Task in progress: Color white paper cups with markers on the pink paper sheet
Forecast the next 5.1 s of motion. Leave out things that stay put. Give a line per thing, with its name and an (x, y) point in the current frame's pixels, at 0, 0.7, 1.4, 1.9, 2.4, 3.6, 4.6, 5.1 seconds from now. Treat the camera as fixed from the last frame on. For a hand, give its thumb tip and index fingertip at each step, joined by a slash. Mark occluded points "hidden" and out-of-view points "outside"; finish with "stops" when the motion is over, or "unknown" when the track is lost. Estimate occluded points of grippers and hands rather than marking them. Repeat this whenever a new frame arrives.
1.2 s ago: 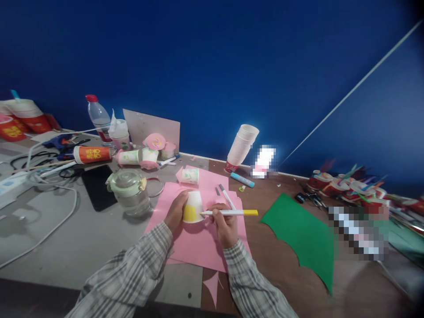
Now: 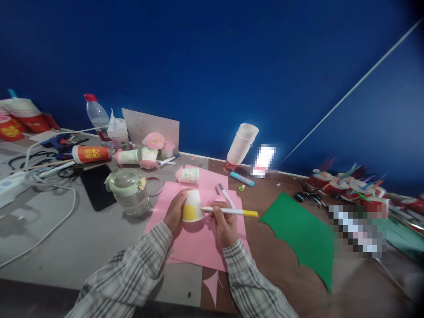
white marker with yellow end: (229, 211) (229, 212) (229, 212) (227, 213) (226, 213) (230, 214) (230, 217) (226, 220)
right hand: (215, 207)/(211, 207) (215, 208)/(210, 208) (214, 207)/(209, 205) (212, 208)/(208, 207) (211, 209)/(207, 209) (213, 211)/(210, 210) (217, 209)/(210, 209) (212, 213)/(206, 214)

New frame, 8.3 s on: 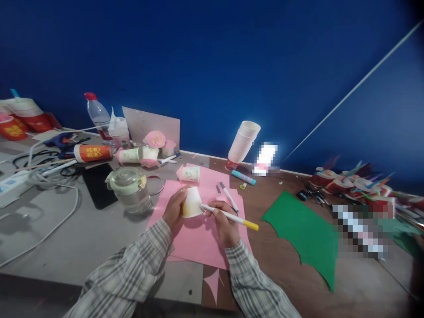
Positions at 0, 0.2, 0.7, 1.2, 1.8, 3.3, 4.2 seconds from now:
white marker with yellow end: (230, 216) (229, 217) (229, 219) (229, 218) (228, 218) (228, 218) (224, 223)
right hand: (214, 209)/(210, 206) (211, 212)/(208, 209) (211, 212)/(206, 212) (211, 213)/(207, 214) (211, 212)/(206, 214) (210, 213)/(206, 214) (205, 218)/(200, 219)

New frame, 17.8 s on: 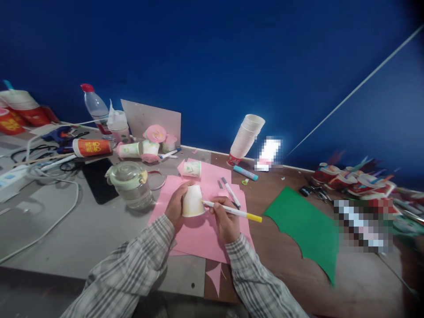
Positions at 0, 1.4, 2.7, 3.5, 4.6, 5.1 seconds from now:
right hand: (216, 203)/(212, 202) (214, 206)/(211, 206) (213, 206)/(210, 207) (213, 207)/(210, 208) (214, 207)/(211, 208) (225, 198)/(219, 192)

